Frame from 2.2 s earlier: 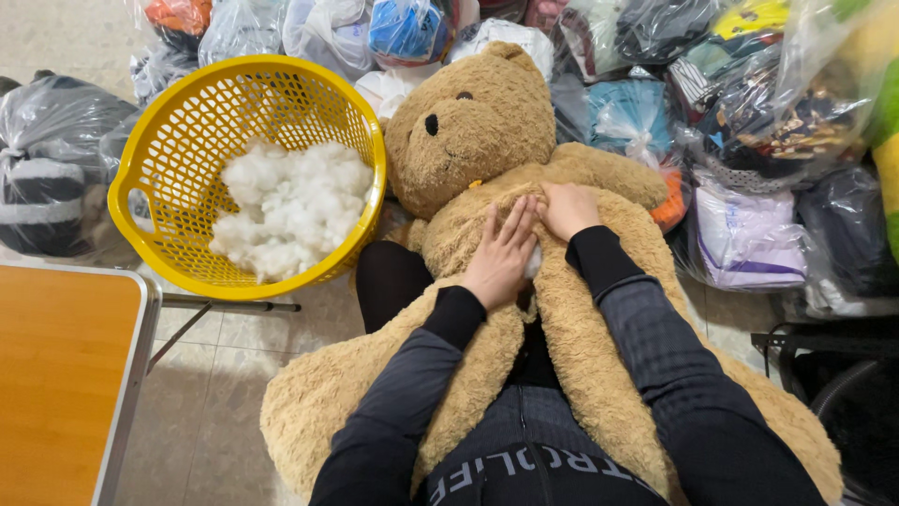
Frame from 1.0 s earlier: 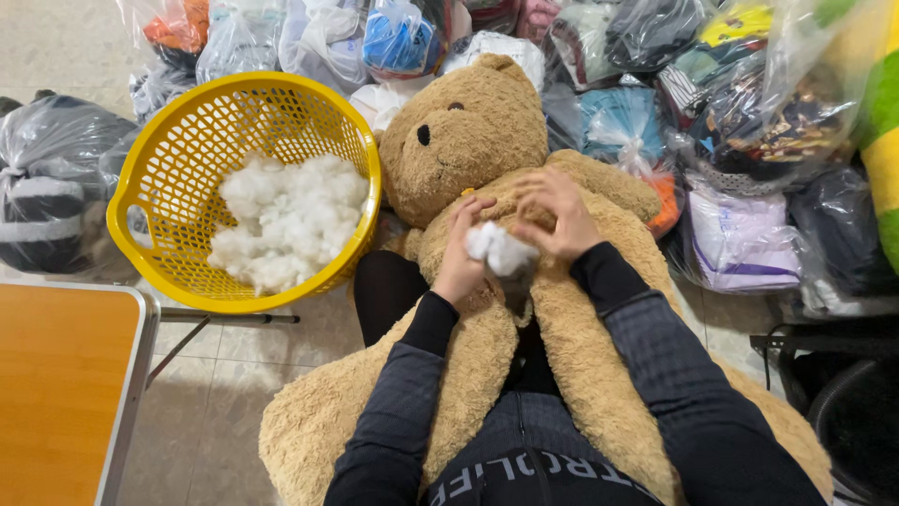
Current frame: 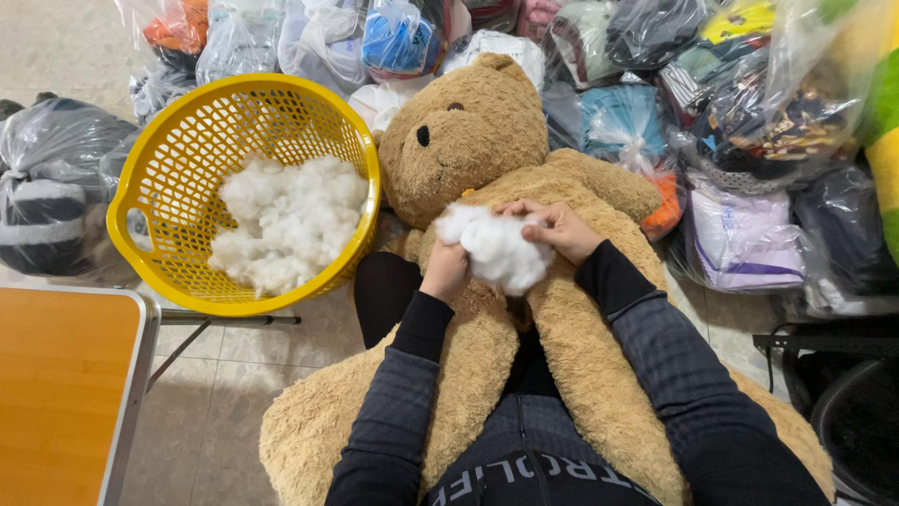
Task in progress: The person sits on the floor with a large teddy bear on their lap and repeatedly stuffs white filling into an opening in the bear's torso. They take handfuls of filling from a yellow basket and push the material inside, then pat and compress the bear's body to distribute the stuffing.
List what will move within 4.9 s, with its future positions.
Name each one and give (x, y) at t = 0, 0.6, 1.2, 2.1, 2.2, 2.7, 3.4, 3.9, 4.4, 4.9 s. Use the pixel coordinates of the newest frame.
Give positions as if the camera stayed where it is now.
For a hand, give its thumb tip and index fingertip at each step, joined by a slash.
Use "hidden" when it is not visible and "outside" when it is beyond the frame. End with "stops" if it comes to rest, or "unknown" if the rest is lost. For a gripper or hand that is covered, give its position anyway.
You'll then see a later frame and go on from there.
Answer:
white stuffing clump: (492, 246) (501, 234) (487, 228) (509, 219) (517, 221) (534, 204) (546, 198) (538, 196) (544, 195) (517, 212)
white stuffing clump: hidden hidden hidden (486, 223) (492, 227) (473, 224) (293, 210) (290, 217) hidden hidden
left hand: (474, 238)/(481, 217) (516, 285)/(503, 205) (476, 242)/(474, 223) (512, 256)/(481, 195) (515, 257)/(485, 192) (456, 221)/(463, 206) (285, 237)/(299, 207) (440, 217)/(422, 189) (523, 244)/(521, 237) (470, 221)/(453, 198)
right hand: (523, 233)/(516, 238) (515, 214)/(521, 198) (511, 247)/(502, 210) (524, 218)/(522, 191) (523, 219)/(521, 195) (536, 198)/(529, 190) (557, 182)/(551, 174) (549, 186)/(544, 175) (553, 197)/(552, 178) (522, 221)/(532, 179)

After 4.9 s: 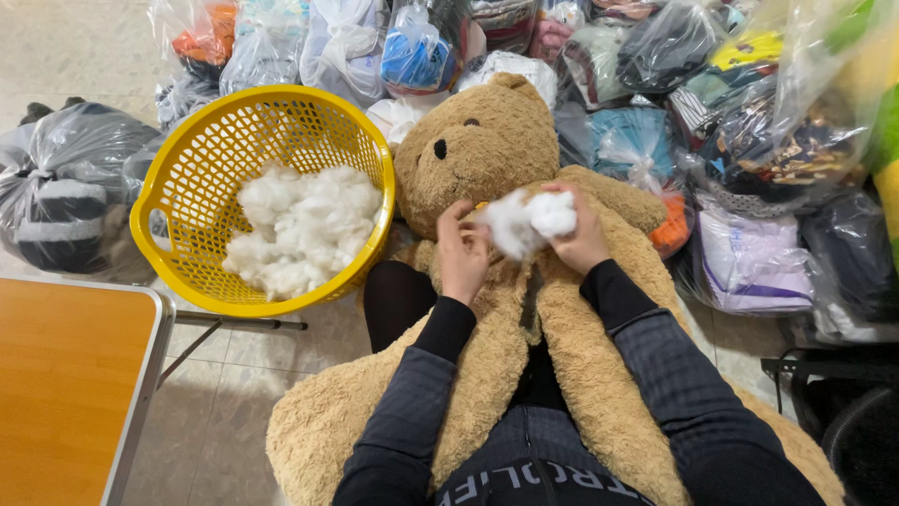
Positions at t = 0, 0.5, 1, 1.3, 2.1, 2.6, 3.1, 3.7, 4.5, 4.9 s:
white stuffing clump: (531, 221) (519, 235) (307, 207) (322, 213) hidden hidden hidden hidden hidden hidden
small white stuffing clump: hidden hidden hidden hidden hidden hidden hidden (533, 268) (475, 238) (495, 245)
left hand: (484, 228)/(469, 205) (513, 245)/(503, 220) (348, 215)/(305, 244) (366, 217)/(303, 235) (499, 265)/(500, 221) (517, 272)/(516, 258) (509, 277)/(500, 280) (509, 272)/(519, 266) (453, 222)/(460, 220) (472, 225)/(479, 223)
right hand: (535, 230)/(546, 190) (548, 244)/(518, 210) (535, 212)/(532, 196) (530, 223)/(527, 207) (519, 259)/(517, 217) (529, 248)/(526, 233) (529, 248)/(518, 231) (530, 249)/(523, 229) (525, 266)/(517, 229) (508, 267)/(509, 257)

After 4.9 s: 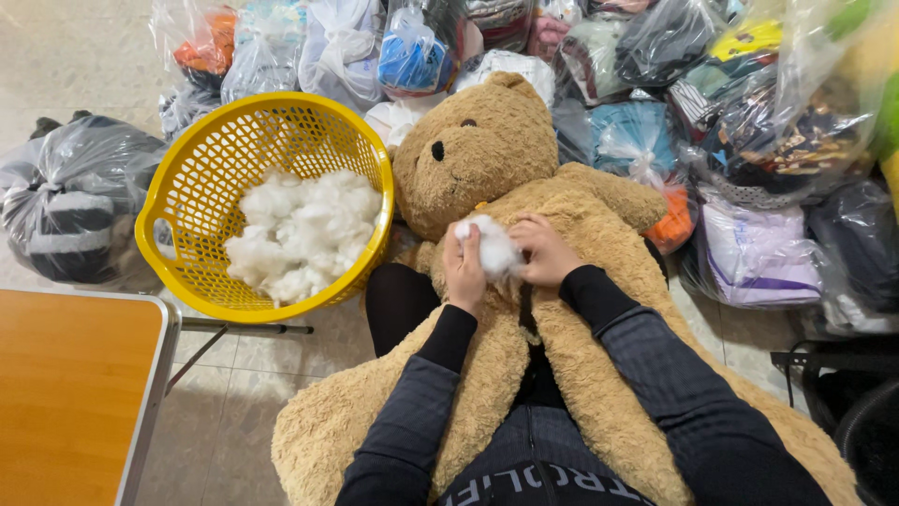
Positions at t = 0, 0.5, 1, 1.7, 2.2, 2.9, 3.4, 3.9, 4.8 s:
small white stuffing clump: (492, 247) (504, 260) (430, 238) (308, 280) (308, 280) (308, 280) (308, 280) hidden hidden
small white stuffing tuft: hidden hidden hidden hidden hidden hidden (529, 279) (523, 276) (513, 266)
left hand: (469, 228)/(477, 225) (509, 248)/(483, 219) (412, 222)/(423, 213) (387, 230)/(347, 231) (527, 281)/(519, 242) (519, 281)/(520, 261) (521, 278)/(517, 279) (513, 283)/(521, 272) (518, 273)/(518, 257)
right hand: (508, 268)/(509, 258) (520, 244)/(519, 240) (523, 236)/(515, 226) (519, 243)/(514, 233) (528, 242)/(530, 229) (534, 249)/(531, 231) (532, 255)/(529, 229) (538, 247)/(535, 234) (531, 255)/(529, 233)

